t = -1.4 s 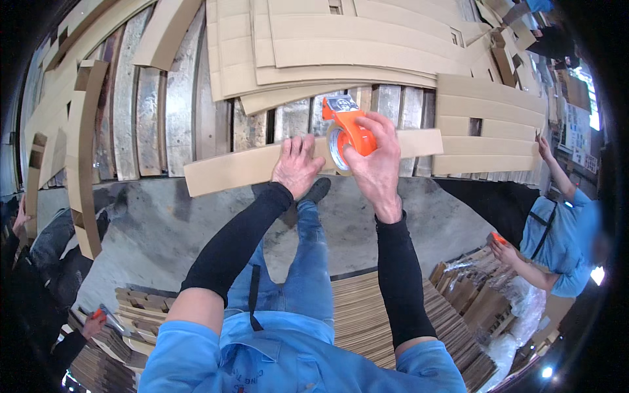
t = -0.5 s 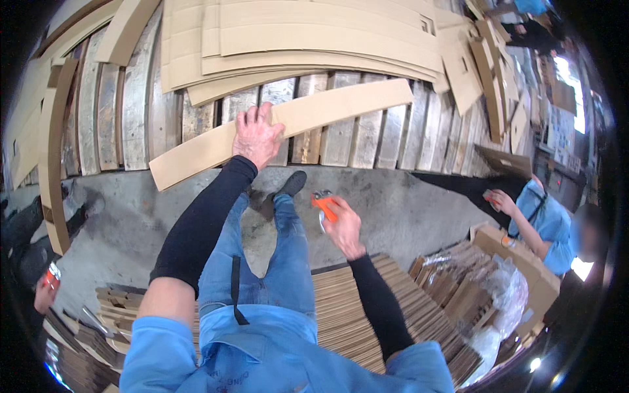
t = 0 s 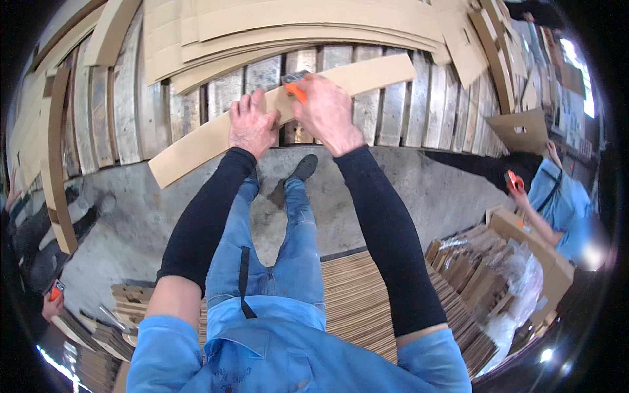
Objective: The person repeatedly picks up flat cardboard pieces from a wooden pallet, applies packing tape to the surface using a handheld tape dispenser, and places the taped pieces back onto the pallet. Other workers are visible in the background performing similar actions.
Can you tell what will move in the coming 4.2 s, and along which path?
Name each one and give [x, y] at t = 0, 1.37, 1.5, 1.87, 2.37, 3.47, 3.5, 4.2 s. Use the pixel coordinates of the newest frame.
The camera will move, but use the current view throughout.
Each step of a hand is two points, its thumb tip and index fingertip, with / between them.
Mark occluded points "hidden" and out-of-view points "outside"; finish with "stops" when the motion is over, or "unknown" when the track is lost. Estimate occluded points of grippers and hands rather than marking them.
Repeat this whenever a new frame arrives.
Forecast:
orange tape dispenser: [297, 90] [326, 132] [322, 116] [326, 111] [345, 112] [393, 194] [394, 197] [396, 203]
folded cardboard sleeve: [280, 106] [304, 108] [309, 123] [314, 121] [311, 113] [310, 59] [293, 42] outside
creased cardboard piece with cutouts: [305, 10] [305, 10] [305, 10] [305, 10] [305, 10] [305, 10] [305, 10] outside
left hand: [275, 123]/[277, 115] [292, 126]/[291, 109] [300, 125]/[296, 103] [302, 143]/[296, 125] [308, 108]/[291, 96] [291, 97]/[275, 74] [270, 81]/[250, 60] [375, 32]/[368, 11]
right hand: [301, 98]/[303, 89] [329, 155]/[326, 131] [326, 136]/[321, 116] [332, 132]/[328, 114] [347, 137]/[345, 115] [394, 194]/[388, 182] [397, 200]/[393, 187] [400, 210]/[403, 193]

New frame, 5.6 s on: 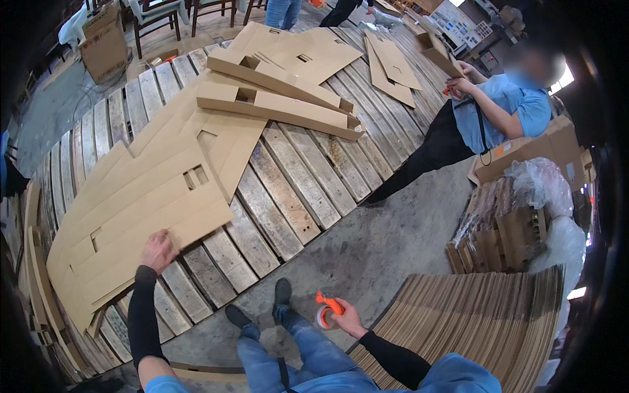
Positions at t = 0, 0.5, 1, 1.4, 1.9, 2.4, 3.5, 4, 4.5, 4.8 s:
orange tape dispenser: [328, 310] [336, 300] [340, 288] [374, 265] [325, 249] [328, 239] [291, 220] [296, 213] [305, 216] [318, 213]
creased cardboard piece with cutouts: [138, 218] [118, 198] [256, 129] [295, 231] [300, 221] [279, 223] [258, 195] [279, 185] [299, 192] [301, 198]
left hand: [175, 254]/[168, 245] [146, 211]/[144, 197] [208, 230]/[216, 208] [342, 249]/[337, 251] [318, 223]/[312, 227] [293, 298]/[285, 291] [251, 246]/[232, 233] [257, 239]/[241, 227] [260, 249]/[255, 241] [282, 251]/[279, 249]
right hand: [331, 316]/[334, 299] [339, 305]/[343, 287] [348, 294]/[350, 276] [380, 271]/[370, 262] [328, 254]/[321, 245] [329, 245]/[322, 236] [295, 223]/[292, 208] [297, 218]/[294, 205] [309, 221]/[301, 210] [322, 218]/[312, 207]

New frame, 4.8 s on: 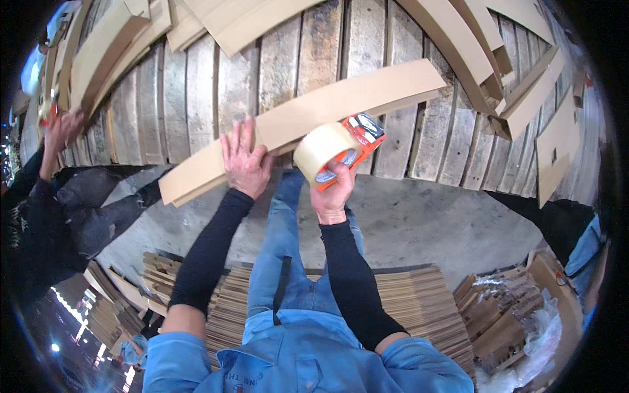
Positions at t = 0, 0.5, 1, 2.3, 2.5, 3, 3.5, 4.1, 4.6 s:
orange tape dispenser: [337, 149] [341, 83] [323, 89] [342, 116] [372, 148] [360, 130] [423, 175] [463, 210] [482, 190]
creased cardboard piece with cutouts: [290, 123] [315, 115] [306, 121] [320, 114] [315, 115] [322, 112] [336, 94] [290, 62] [290, 62]
left hand: [268, 155]/[266, 150] [317, 131]/[314, 122] [326, 127]/[321, 120] [320, 136]/[312, 118] [320, 134]/[310, 116] [328, 131]/[319, 112] [337, 119]/[321, 101] [240, 74]/[225, 50] [422, 141]/[411, 116]
right hand: [332, 161]/[341, 134] [351, 93]/[365, 62] [330, 98]/[331, 82] [351, 139]/[343, 115] [379, 172]/[372, 146] [367, 158]/[360, 128] [361, 159]/[365, 155] [467, 213]/[468, 206] [487, 195]/[481, 184]

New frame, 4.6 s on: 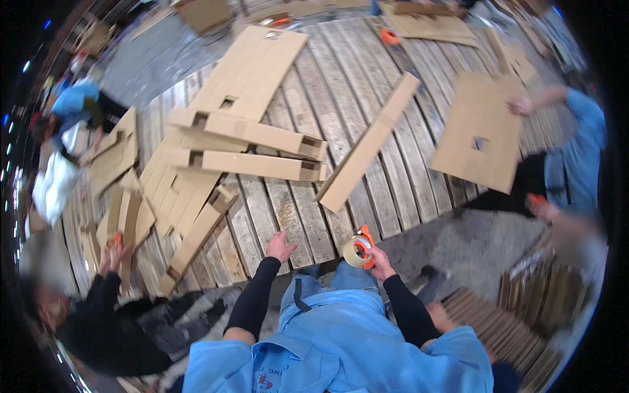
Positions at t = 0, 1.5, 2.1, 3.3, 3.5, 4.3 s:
orange tape dispenser: [361, 250] [388, 189] [396, 181] [450, 240] [462, 246] [496, 205]
creased cardboard piece with cutouts: [241, 88] [244, 81] [235, 63] [438, 94] [438, 95] [454, 87]
left hand: [295, 244]/[284, 232] [250, 140]/[245, 124] [219, 112]/[215, 103] [395, 151]/[401, 141] [395, 157]/[395, 138] [405, 111]/[407, 104]
right hand: [366, 251]/[361, 245] [384, 189]/[378, 187] [394, 184]/[391, 181] [450, 242]/[451, 235] [460, 251]/[461, 243] [496, 205]/[495, 198]

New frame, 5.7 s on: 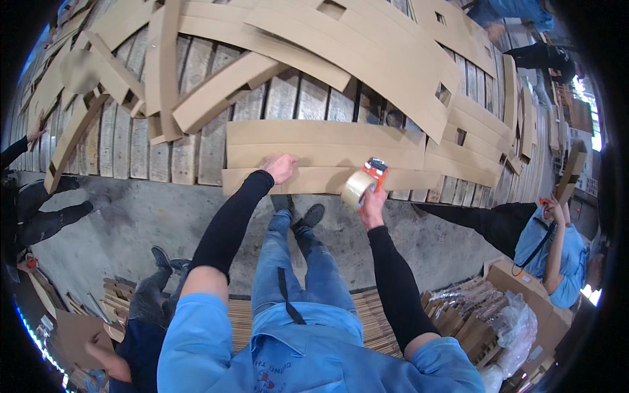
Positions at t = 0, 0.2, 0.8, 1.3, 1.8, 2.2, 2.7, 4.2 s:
orange tape dispenser: [365, 184] [368, 182] [369, 181] [375, 181] [405, 195] [401, 200] [403, 226] [431, 192]
creased cardboard piece with cutouts: [329, 157] [329, 157] [344, 179] [335, 198] [385, 172] [391, 180] [383, 176] [420, 171]
left hand: [291, 171]/[295, 167] [306, 162]/[301, 146] [309, 200]/[305, 170] [318, 219]/[319, 201] [358, 154]/[360, 149] [356, 166]/[359, 165] [353, 191]/[353, 182] [399, 181]/[404, 172]
right hand: [363, 184]/[365, 174] [374, 176]/[363, 168] [363, 178]/[363, 163] [368, 178]/[369, 160] [410, 186]/[407, 170] [406, 198]/[404, 185] [405, 223]/[405, 213] [430, 202]/[431, 193]

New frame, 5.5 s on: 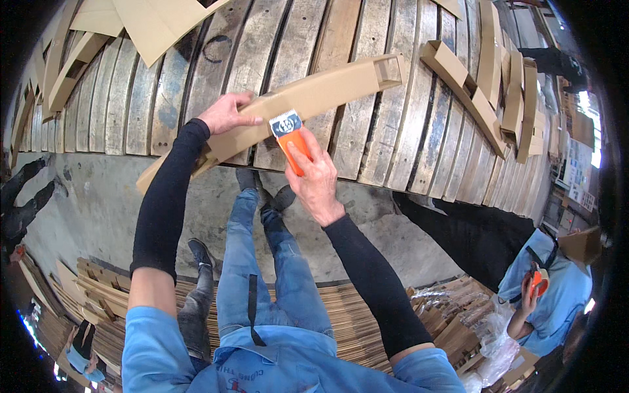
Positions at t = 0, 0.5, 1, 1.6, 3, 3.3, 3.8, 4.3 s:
orange tape dispenser: [292, 140] [293, 150] [340, 199] [371, 219] [455, 180] [456, 173] [419, 166] [411, 161]
creased cardboard piece with cutouts: [270, 113] [274, 112] [251, 123] [128, 81] stops
creased cardboard piece with cutouts: [162, 20] [162, 20] [162, 20] outside [368, 145] [371, 145] [387, 138] [396, 151]
left hand: [257, 121]/[248, 105] [265, 127]/[262, 114] [241, 146]/[241, 120] [192, 22]/[193, 24] [350, 207]/[356, 199] [358, 194]/[352, 186] [372, 152]/[359, 132] [370, 151]/[351, 129]
right hand: [291, 166]/[290, 144] [292, 171]/[292, 155] [341, 206]/[345, 182] [382, 224]/[380, 209] [459, 189]/[450, 181] [462, 177]/[457, 171] [425, 171]/[419, 155] [415, 167]/[411, 151]

